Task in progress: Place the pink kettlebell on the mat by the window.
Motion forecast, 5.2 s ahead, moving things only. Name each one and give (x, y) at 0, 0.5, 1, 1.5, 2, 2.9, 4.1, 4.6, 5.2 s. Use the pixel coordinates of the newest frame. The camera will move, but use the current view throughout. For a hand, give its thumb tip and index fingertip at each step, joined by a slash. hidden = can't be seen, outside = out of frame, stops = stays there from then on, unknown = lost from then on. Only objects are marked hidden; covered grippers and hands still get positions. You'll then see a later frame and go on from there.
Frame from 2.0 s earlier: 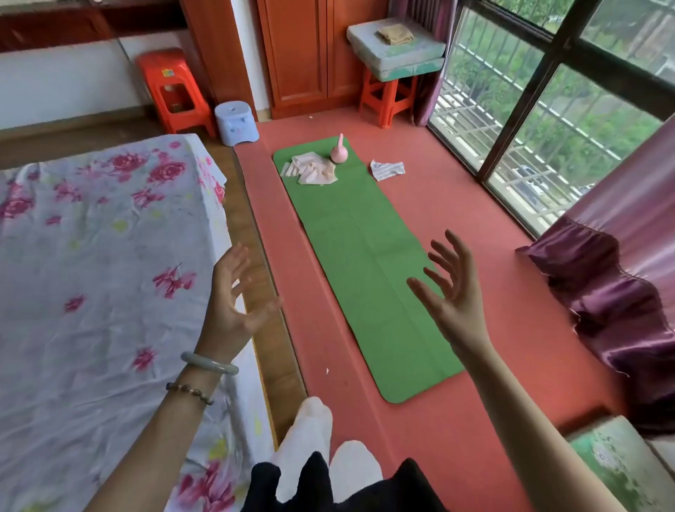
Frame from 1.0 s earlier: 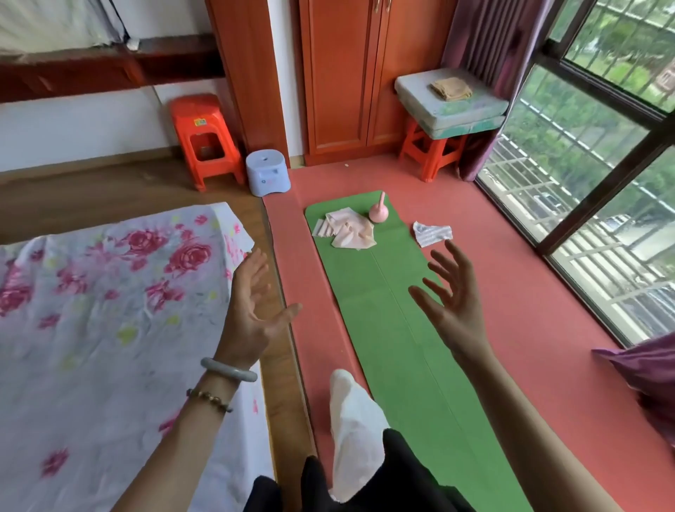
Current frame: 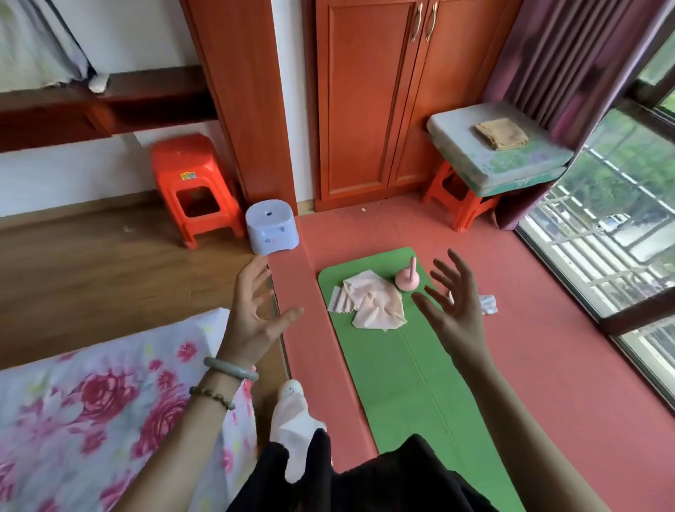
pink kettlebell: (408, 278) (408, 278) (408, 278) (408, 278) (408, 278) (408, 278) (404, 276) (396, 253) (385, 177)
left hand: (302, 308)/(269, 254) (275, 170)/(263, 133) (323, 109)/(320, 88) (363, 99)/(368, 79) (371, 126)/(389, 104) (390, 237)/(407, 225) (408, 262)/(411, 264) (398, 236)/(403, 236) (391, 149)/(398, 147)
right hand: (413, 297)/(445, 250) (361, 189)/(393, 158) (389, 134)/(418, 115) (410, 136)/(439, 127) (407, 127)/(439, 133) (405, 247)/(424, 246) (404, 277)/(406, 277) (402, 252)/(405, 252) (399, 160)/(404, 162)

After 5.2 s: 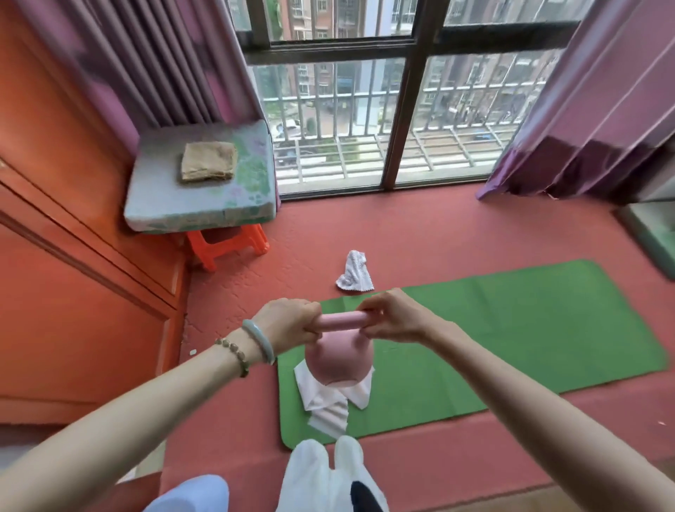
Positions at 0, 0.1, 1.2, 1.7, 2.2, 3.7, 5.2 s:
pink kettlebell: (340, 350) (337, 357) (117, 189) (202, 129) (284, 81) (606, 32) outside
left hand: (319, 330)/(313, 316) (317, 330)/(308, 314) (171, 190)/(172, 183) (236, 144)/(238, 136) (305, 106)/(312, 100) (597, 49)/(618, 40) outside
right hand: (368, 330)/(365, 321) (368, 329)/(364, 319) (203, 209)/(213, 204) (257, 153)/(274, 157) (319, 112)/(324, 113) (618, 63)/(620, 58) outside

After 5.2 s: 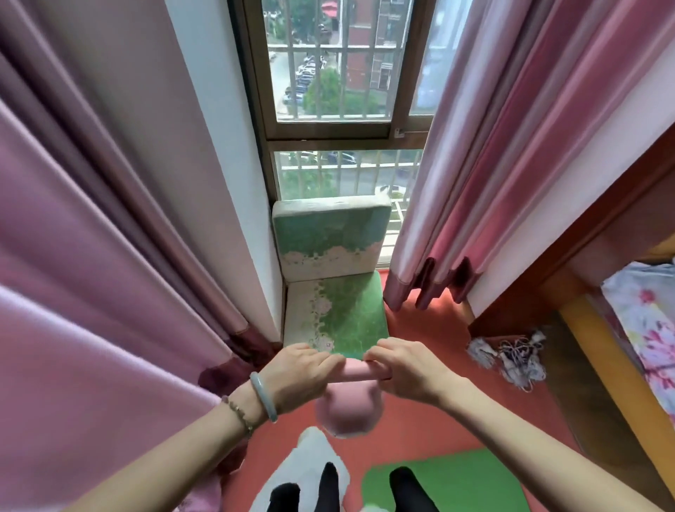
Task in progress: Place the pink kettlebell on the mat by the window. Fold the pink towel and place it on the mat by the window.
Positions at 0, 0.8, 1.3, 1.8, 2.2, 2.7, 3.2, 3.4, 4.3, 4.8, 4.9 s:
pink kettlebell: (349, 400) (333, 251) (314, 267) (303, 282) (303, 280) (311, 264) (311, 264) (311, 264) hidden hidden hidden
left hand: (320, 381)/(333, 371) (314, 249)/(318, 247) (299, 262)/(302, 259) (292, 277)/(294, 274) (292, 278)/(292, 273) (326, 220)/(321, 202) (374, 142)/(362, 111) (400, 137)/(393, 104) (501, 327)/(598, 301) outside outside
right hand: (383, 375)/(372, 365) (350, 247)/(342, 240) (325, 264)/(320, 260) (314, 278)/(308, 276) (315, 277)/(308, 271) (337, 214)/(334, 202) (402, 142)/(410, 113) (435, 144)/(462, 102) (530, 446)/outside unknown

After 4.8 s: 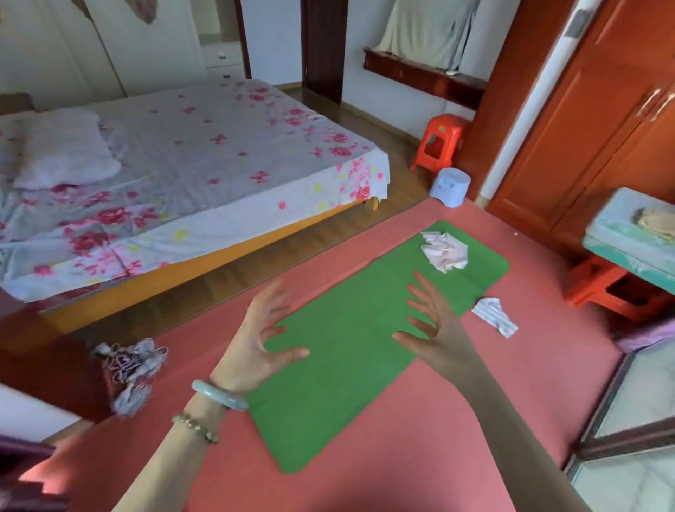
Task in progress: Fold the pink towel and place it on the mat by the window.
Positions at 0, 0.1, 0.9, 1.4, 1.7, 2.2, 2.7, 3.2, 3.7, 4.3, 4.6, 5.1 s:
left hand: (309, 353)/(286, 276) (335, 346)/(315, 271) (497, 257)/(504, 213) (596, 212)/(592, 184) (627, 193)/(626, 164) (609, 159)/(610, 136) (608, 132)/(603, 116) (600, 111)/(595, 94) (554, 106)/(548, 89) (510, 80)/(496, 70) (499, 78)/(484, 74) (508, 92)/(503, 86)
right hand: (392, 335)/(414, 275) (418, 332)/(442, 273) (560, 282)/(607, 247) (641, 242)/outside (674, 217)/outside (657, 169)/outside (641, 137)/(656, 123) (621, 115)/(631, 97) (575, 99)/(579, 85) (514, 75)/(508, 63) (493, 77)/(483, 65) (494, 83)/(482, 77)

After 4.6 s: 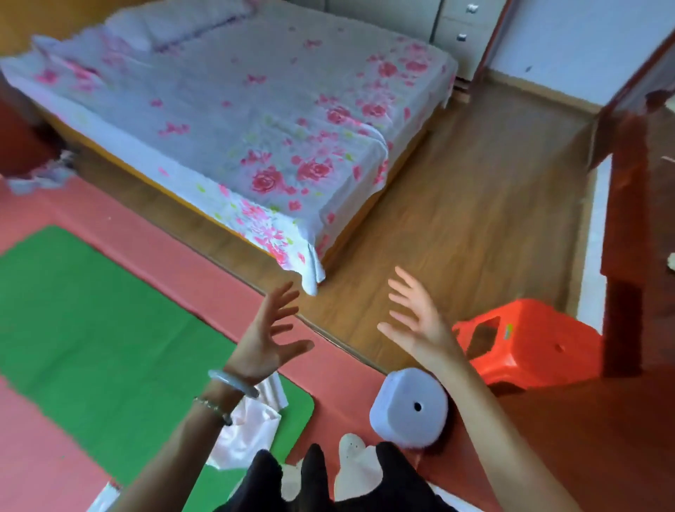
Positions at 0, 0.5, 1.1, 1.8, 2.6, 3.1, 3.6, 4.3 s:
pale pink towel: (250, 428) (250, 428) (250, 428) (250, 428) (250, 428) (250, 428) (243, 424) (233, 427)
left hand: (320, 344)/(295, 278) (196, 386)/(131, 342) (89, 364)/(7, 361) (154, 343)/(87, 399) (214, 388)/(189, 440) (238, 452)/(235, 469) (238, 468)/(234, 480) (228, 476)/(228, 476)
right hand: (377, 328)/(394, 270) (252, 324)/(235, 269) (132, 298)/(95, 261) (135, 288)/(70, 296) (147, 343)/(109, 365) (194, 410)/(189, 418) (227, 424)/(218, 436) (205, 434)/(203, 441)

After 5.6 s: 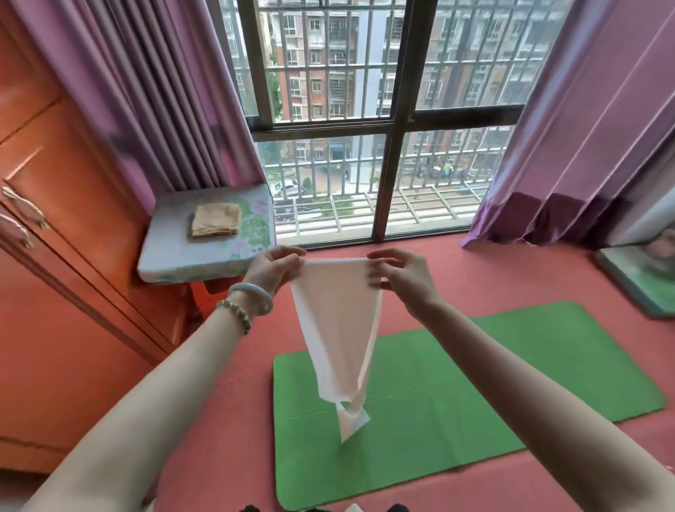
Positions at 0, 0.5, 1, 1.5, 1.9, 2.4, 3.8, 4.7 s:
pale pink towel: (339, 333) (340, 320) (345, 345) (349, 348) (333, 340) (310, 330) (342, 303) (368, 329)
left hand: (303, 261)/(304, 254) (314, 219)/(310, 223) (321, 299)/(323, 303) (323, 280)/(320, 263) (329, 261)/(332, 233) (302, 250)/(302, 227) (325, 183)/(316, 172) (367, 333)/(365, 335)
right hand: (377, 270)/(367, 260) (371, 229)/(372, 218) (381, 289)/(372, 272) (382, 298)/(377, 290) (370, 291)/(373, 290) (348, 258)/(348, 252) (349, 205)/(352, 197) (412, 180)/(443, 149)

